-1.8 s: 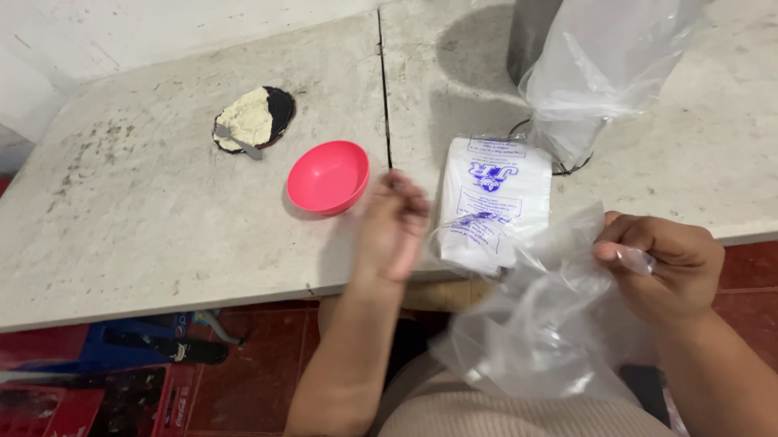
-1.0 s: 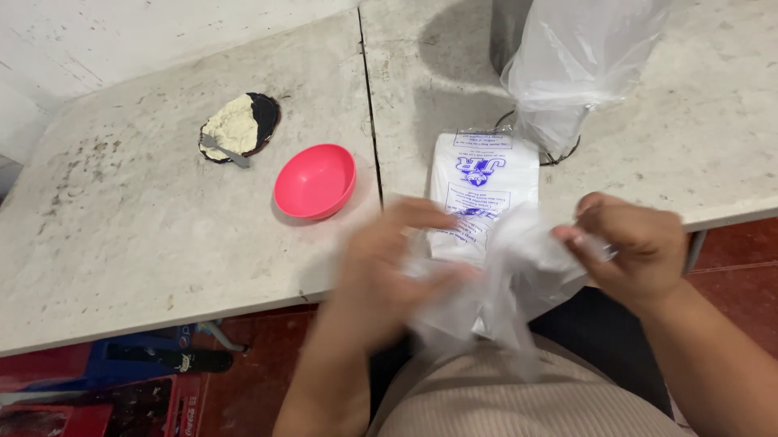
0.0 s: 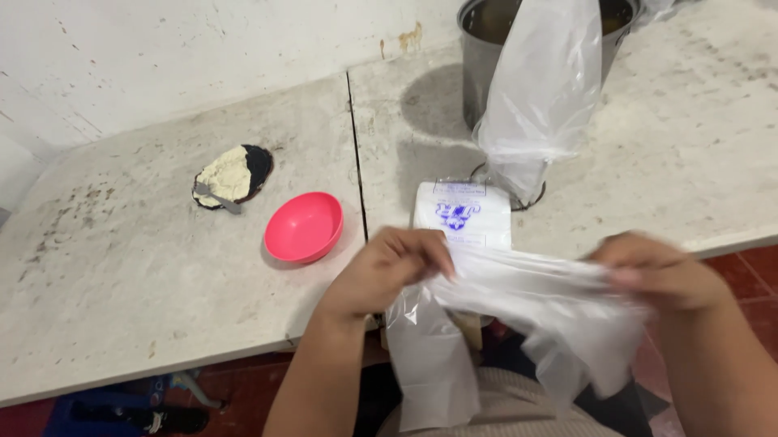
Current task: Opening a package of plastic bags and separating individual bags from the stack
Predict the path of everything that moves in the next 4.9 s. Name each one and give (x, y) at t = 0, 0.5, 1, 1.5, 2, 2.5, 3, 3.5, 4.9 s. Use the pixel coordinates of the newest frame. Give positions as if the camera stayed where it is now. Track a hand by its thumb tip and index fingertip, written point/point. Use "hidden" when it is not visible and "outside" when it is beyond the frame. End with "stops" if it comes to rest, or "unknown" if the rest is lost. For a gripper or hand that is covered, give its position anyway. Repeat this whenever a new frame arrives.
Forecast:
clear plastic bag: (553, 310) (611, 10) (528, 84) (532, 95) (538, 98) (526, 93) stops
clear plastic bag: (428, 352) (447, 225) (475, 271) (507, 330) (514, 327) (553, 315) (551, 309) (547, 332) (548, 330)
left hand: (437, 248)/(449, 258) (494, 21)/outside (476, 147)/(483, 119) (486, 161)/(490, 174) (495, 189)/(497, 179) (490, 170)/(484, 166) (523, 241)/(487, 266) (533, 264)/(499, 269) (511, 258)/(507, 265)
right hand: (619, 270)/(599, 285) (675, 107)/(643, 78) (571, 109)/(563, 118) (579, 138)/(561, 161) (552, 177)/(565, 179) (519, 242)/(518, 216) (552, 224)/(547, 222) (546, 239)/(556, 252) (558, 239)/(546, 231)

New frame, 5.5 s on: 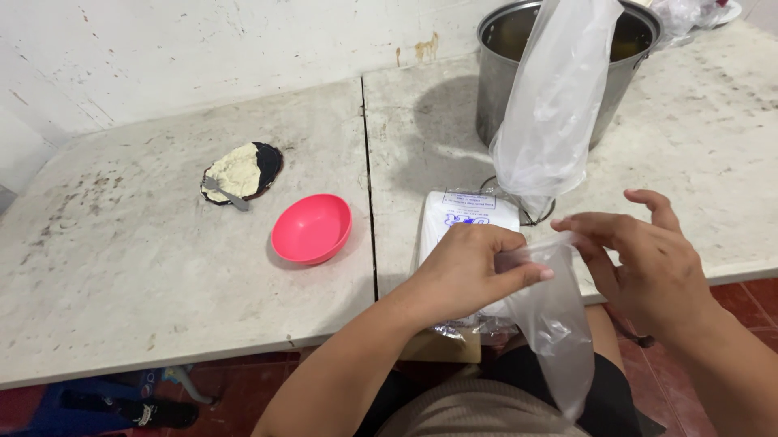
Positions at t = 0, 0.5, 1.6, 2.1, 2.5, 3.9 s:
clear plastic bag: (553, 318) (569, 332) (648, 264) (572, 43) (553, 110) (563, 129)
left hand: (549, 273)/(489, 273) (546, 261)/(556, 247) (490, 205)/(540, 200) (520, 88)/(530, 71) (508, 176)/(514, 150) (469, 300)/(467, 282)
right hand: (580, 239)/(579, 229) (562, 253)/(554, 240) (647, 179)/(651, 194) (590, 64)/(586, 74) (567, 172)/(560, 166) (490, 295)/(483, 285)

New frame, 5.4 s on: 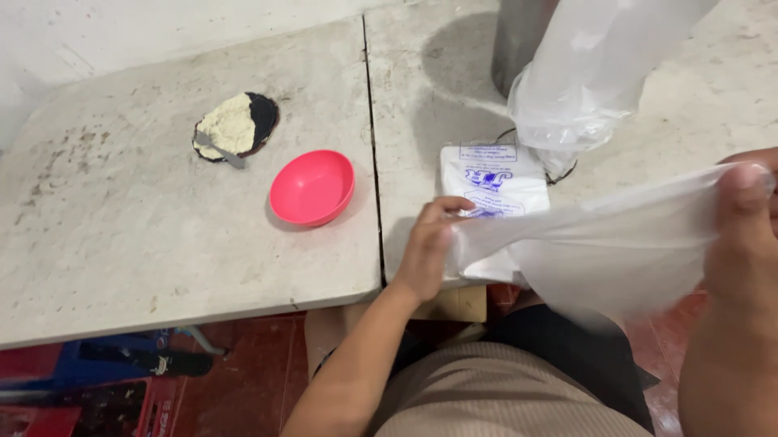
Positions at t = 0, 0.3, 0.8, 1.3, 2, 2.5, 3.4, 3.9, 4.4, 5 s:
clear plastic bag: (614, 249) (567, 290) (562, 271) (576, 305) (589, 251) (599, 303) (631, 294) (582, 301) (525, 341) (522, 327)
left hand: (460, 240)/(486, 224) (565, 286)/(539, 241) (496, 238)/(488, 260) (519, 337)/(498, 320) (463, 221)/(472, 214) (572, 236)/(560, 245) (441, 341)/(443, 330) (539, 296)/(531, 238) (554, 293)/(532, 290) (527, 276)/(503, 281)
right hand: (722, 169)/(711, 180) (538, 253)/(538, 215) (600, 243)/(583, 246) (679, 271)/(655, 273) (696, 226)/(700, 190) (618, 249)/(613, 256) (679, 241)/(693, 271) (613, 279)/(602, 259) (561, 286)/(570, 281) (558, 269)/(564, 245)

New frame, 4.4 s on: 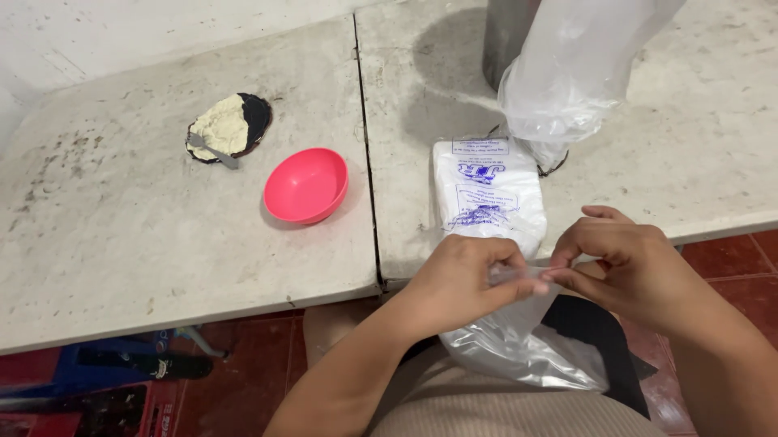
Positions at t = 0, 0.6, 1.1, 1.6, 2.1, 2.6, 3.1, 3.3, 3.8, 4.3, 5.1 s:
clear plastic bag: (517, 334) (513, 322) (511, 319) (472, 271) (506, 330) (527, 299) (653, 259) (702, 194) outside (576, 56) (597, 20)
left hand: (543, 286)/(522, 284) (517, 270)/(494, 276) (524, 250)/(509, 257) (417, 231)/(434, 231) (531, 263)/(537, 227) (475, 242)/(481, 232) (516, 189)/(516, 192) (597, 52)/(642, 47) outside (508, 41)/(524, 31) (500, 230)/(539, 198)
right hand: (551, 279)/(559, 274) (547, 263)/(551, 239) (545, 244)/(546, 250) (606, 220)/(594, 221) (581, 241)/(576, 240) (681, 249)/(672, 252) outside outside outside (576, 114)/(571, 105) (579, 238)/(540, 135)

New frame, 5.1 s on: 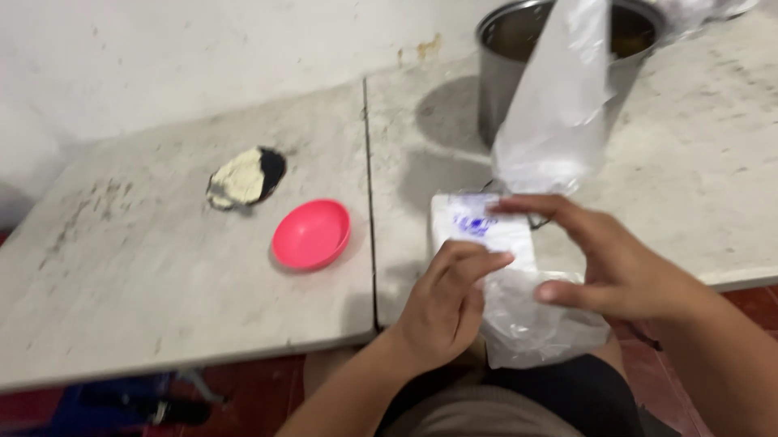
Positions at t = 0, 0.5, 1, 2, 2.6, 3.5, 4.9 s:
clear plastic bag: (535, 318) (469, 380) (473, 357) (463, 350) (461, 351) (503, 362) (559, 382)
left hand: (475, 283)/(504, 256) (460, 264)/(449, 221) (477, 269)/(483, 264) (441, 238)/(454, 233) (444, 241)/(453, 236) (473, 262)/(486, 232) (488, 268)/(492, 269)
right hand: (538, 293)/(504, 202) (478, 294)/(467, 241) (530, 247)/(536, 241) (519, 240)/(514, 205) (530, 226)/(532, 189) (528, 230)/(528, 237) (510, 277)/(499, 250)

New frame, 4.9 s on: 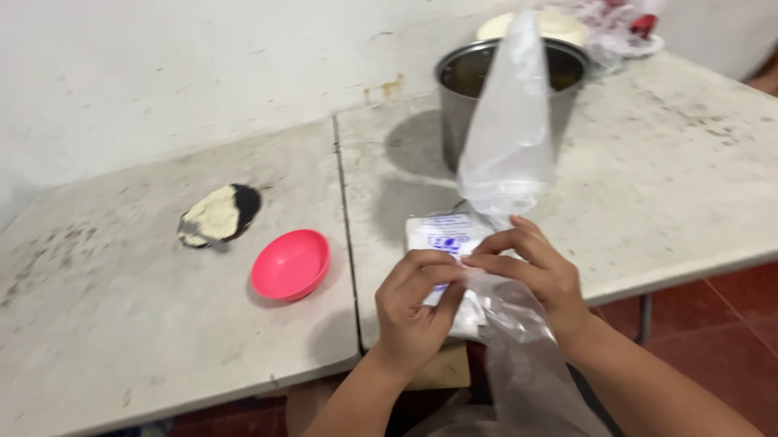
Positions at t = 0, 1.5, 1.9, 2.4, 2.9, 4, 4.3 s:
clear plastic bag: (525, 352) (502, 118) (506, 143) (459, 192) stops
clear plastic bag: hidden hidden hidden hidden (489, 288) (492, 286) (454, 342)
left hand: (461, 275)/(464, 274) (460, 172)/(469, 164) (470, 193)/(466, 169) (449, 321)/(443, 295) (425, 305)/(427, 286) (369, 287)/(381, 279) (433, 317)/(439, 311)
right hand: (481, 281)/(469, 258) (531, 148)/(527, 152) (532, 182)/(533, 181) (473, 312)/(455, 289) (529, 260)/(517, 260) unknown

